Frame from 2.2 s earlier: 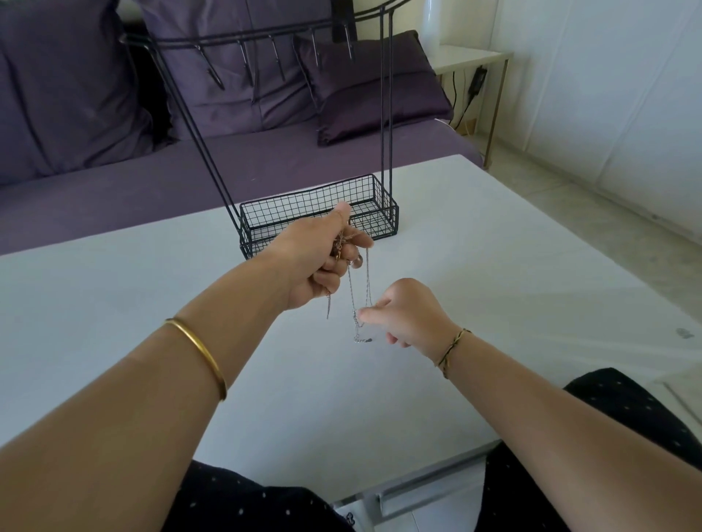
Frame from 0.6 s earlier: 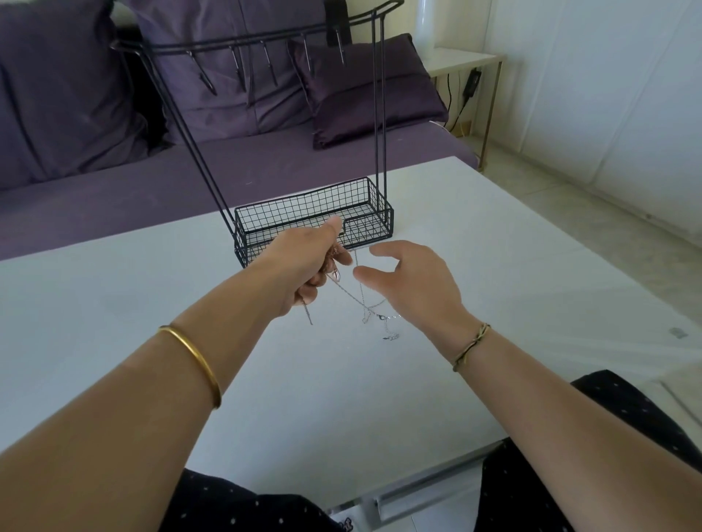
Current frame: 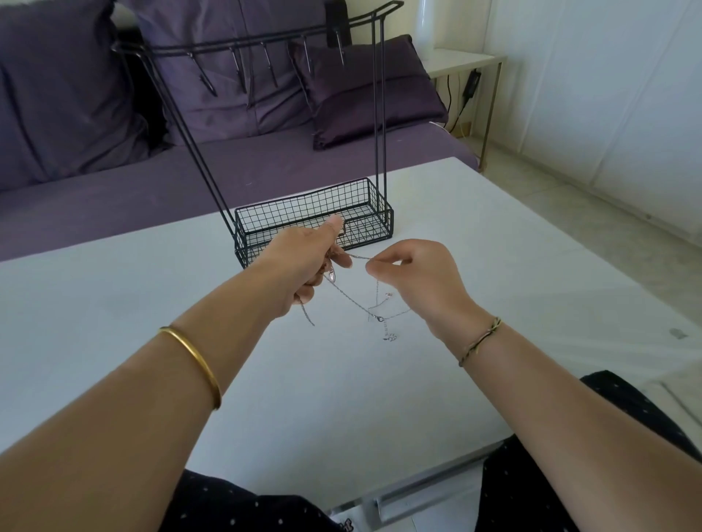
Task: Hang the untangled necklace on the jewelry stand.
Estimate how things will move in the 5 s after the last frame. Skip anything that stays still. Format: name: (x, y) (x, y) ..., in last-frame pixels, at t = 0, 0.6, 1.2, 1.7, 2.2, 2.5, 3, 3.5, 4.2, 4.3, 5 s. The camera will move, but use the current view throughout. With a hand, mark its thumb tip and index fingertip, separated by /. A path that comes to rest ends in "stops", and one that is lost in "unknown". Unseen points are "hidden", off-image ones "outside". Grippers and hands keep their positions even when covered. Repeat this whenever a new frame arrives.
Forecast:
tangled bunch of thin necklaces: (342, 281) (343, 279) (348, 274) (339, 273) (335, 274) (338, 269) (353, 268) (357, 276) (363, 284) (364, 284) (377, 277)
left hand: (341, 214)/(353, 265) (336, 218)/(346, 262) (352, 218)/(354, 250) (343, 223)/(343, 254) (338, 230)/(340, 256) (328, 225)/(343, 252) (328, 226)/(344, 248) (326, 214)/(346, 245) (343, 246)/(364, 261) (338, 247)/(364, 261) (337, 272)/(350, 262)
right hand: (368, 261)/(371, 266) (392, 251)/(385, 252) (354, 264)/(356, 253) (373, 252)/(372, 263) (418, 222)/(416, 231) (447, 216)/(443, 223) (434, 216)/(442, 228) (380, 247)/(397, 242) (364, 262)/(364, 268) (370, 257)/(367, 265) (384, 253)/(391, 257)

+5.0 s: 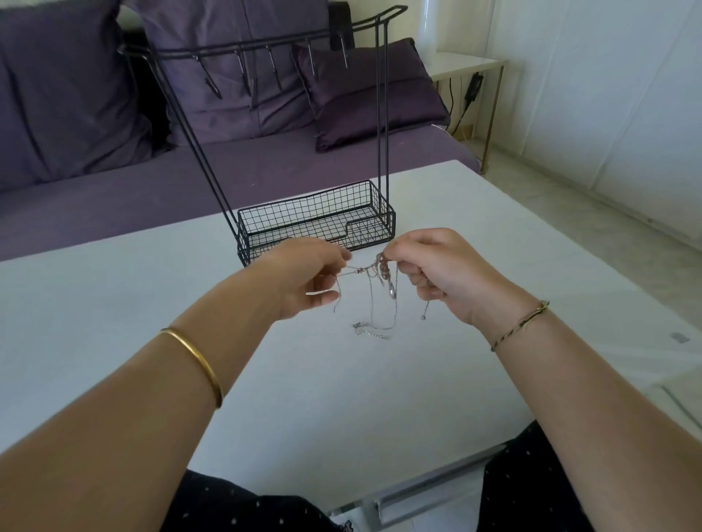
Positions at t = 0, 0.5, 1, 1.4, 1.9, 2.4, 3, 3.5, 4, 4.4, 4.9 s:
tangled bunch of thin necklaces: (380, 279) (380, 287) (370, 283) (368, 278) (356, 282) (342, 286) (347, 281) (349, 282) (365, 278) stops
left hand: (339, 273)/(352, 264) (380, 266)/(372, 264) (356, 254)/(359, 256) (342, 254)/(356, 233) (316, 240)/(330, 248) (317, 252)/(329, 246) (338, 243)/(348, 234) (342, 245)/(353, 232) (337, 252)/(361, 243) (367, 261)/(378, 257) (373, 260)/(377, 255)
right hand: (386, 255)/(393, 259) (382, 252)/(381, 262) (380, 262)/(375, 262) (379, 274)/(381, 276) (395, 272)/(398, 282) (396, 283)/(394, 274) (385, 280)/(374, 276) (353, 273)/(351, 267) (383, 247)/(378, 259) (390, 242)/(382, 262) (391, 234)/(384, 258)

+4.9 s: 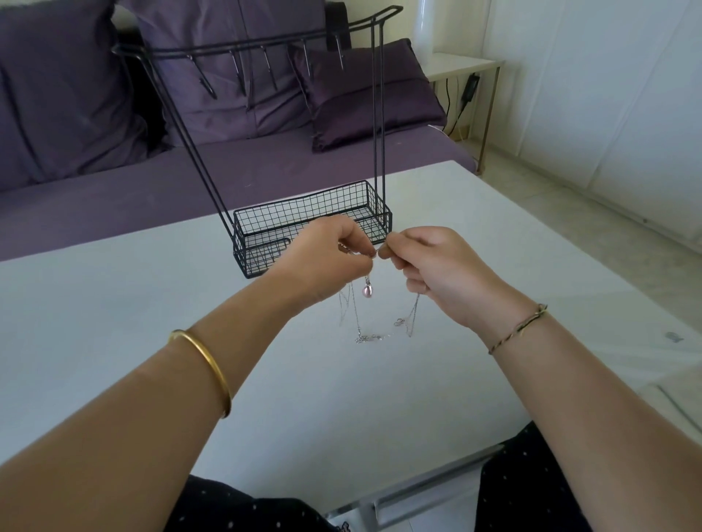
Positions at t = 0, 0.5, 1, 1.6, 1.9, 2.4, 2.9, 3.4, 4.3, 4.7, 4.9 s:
tangled bunch of thin necklaces: (364, 283) (369, 280) (367, 276) (355, 281) (346, 277) (355, 278) (349, 277) (352, 273) (350, 269) (353, 272) (356, 272)
left hand: (369, 261)/(373, 256) (368, 247)/(377, 252) (349, 234)/(362, 243) (357, 248)/(360, 257) (345, 242)/(349, 251) (343, 239)/(359, 243) (340, 232)/(358, 235) (343, 238)/(357, 234) (335, 234)/(349, 229) (342, 229)/(357, 228) (347, 232)/(362, 231)
right hand: (387, 235)/(380, 259) (386, 248)/(383, 258) (395, 256)/(393, 262) (407, 251)/(403, 252) (411, 248)/(405, 245) (409, 254)/(391, 258) (372, 289)/(355, 282) (401, 245)/(396, 256) (403, 248)/(402, 246) (378, 266)/(367, 268) (368, 266)/(362, 268)

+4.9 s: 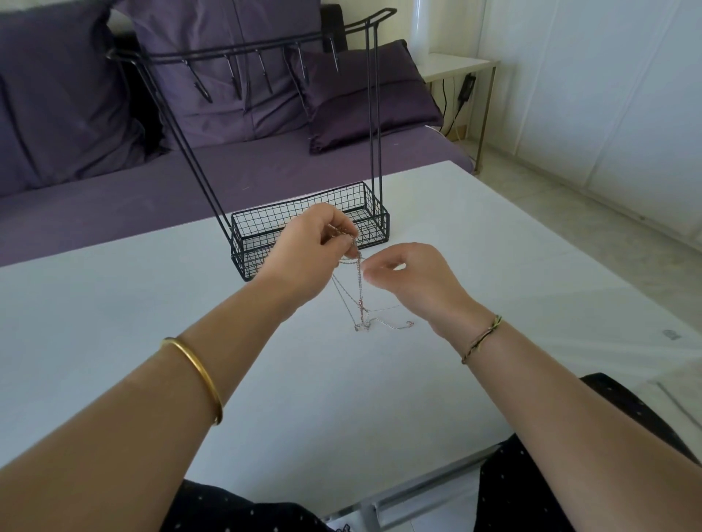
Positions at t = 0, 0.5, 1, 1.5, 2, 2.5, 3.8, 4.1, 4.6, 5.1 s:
tangled bunch of thin necklaces: (353, 274) (351, 274) (354, 272) (359, 272) (361, 271) (359, 274) (351, 302) (348, 301) (346, 294) (347, 295)
left hand: (344, 234)/(359, 233) (345, 242)/(353, 238) (349, 242)/(354, 236) (351, 240)/(366, 237) (344, 241)/(366, 239) (342, 250)/(357, 243) (341, 266)/(359, 267) (334, 258)/(356, 256) (327, 260)/(351, 258) (330, 264)/(354, 262)
right hand: (365, 268)/(359, 270) (397, 243)/(395, 251) (411, 216)/(412, 254) (377, 251)/(373, 247) (372, 252)/(364, 246) (376, 252)/(375, 257) (361, 282)/(357, 278) (358, 285)/(363, 285) (367, 277)/(361, 278) (360, 268)/(349, 272)

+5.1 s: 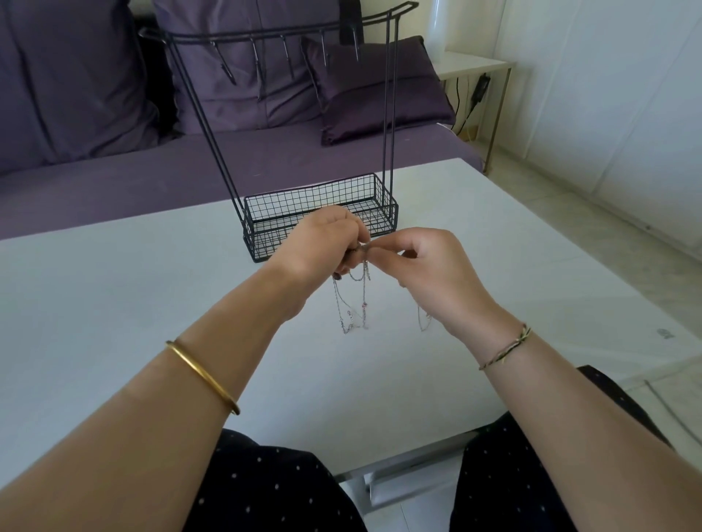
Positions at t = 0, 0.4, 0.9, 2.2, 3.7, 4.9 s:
tangled bunch of thin necklaces: (356, 274) (362, 272) (369, 277) (368, 273) (366, 272) (364, 295)
left hand: (342, 243)/(366, 243) (341, 239)/(367, 239) (369, 248)/(371, 245) (364, 230)/(371, 223) (375, 221)/(382, 195) (302, 194)/(307, 215)
right hand: (370, 249)/(360, 253) (376, 251)/(375, 256) (386, 249)/(380, 255) (384, 255)/(385, 262) (376, 268)/(377, 276) (386, 273)/(389, 279)

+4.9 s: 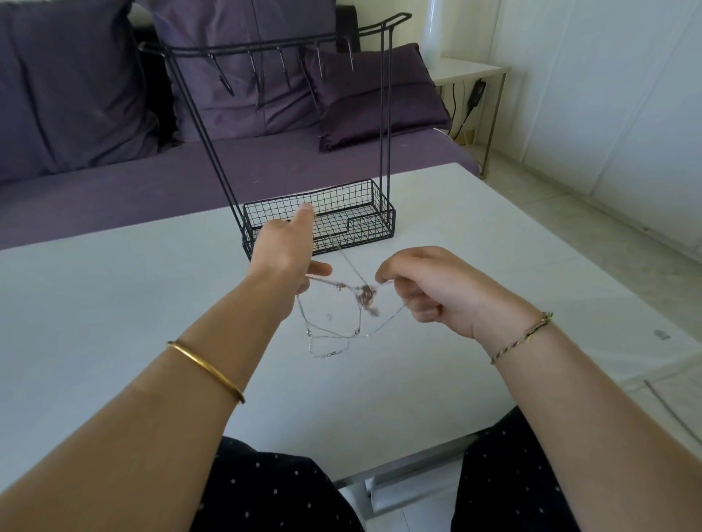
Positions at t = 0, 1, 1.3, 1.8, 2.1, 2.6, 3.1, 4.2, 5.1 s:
tangled bunch of thin necklaces: (362, 301) (381, 299) (374, 290) (367, 285) (375, 280) (375, 289) (378, 279) (388, 289) (373, 277)
left hand: (300, 202)/(305, 222) (383, 286)/(375, 276) (377, 266)/(374, 266) (360, 252)/(364, 253) (366, 255)/(372, 259) (371, 255)/(372, 264) (360, 245)/(364, 251) (387, 253)/(387, 253) (373, 249)/(371, 245)
right hand: (383, 278)/(387, 285) (378, 257)/(383, 273) (378, 250)/(389, 265) (388, 253)/(382, 254) (384, 250)/(376, 249) (384, 264)/(386, 263) (391, 258)/(395, 261) (393, 254)/(391, 252) (376, 246)/(379, 249)

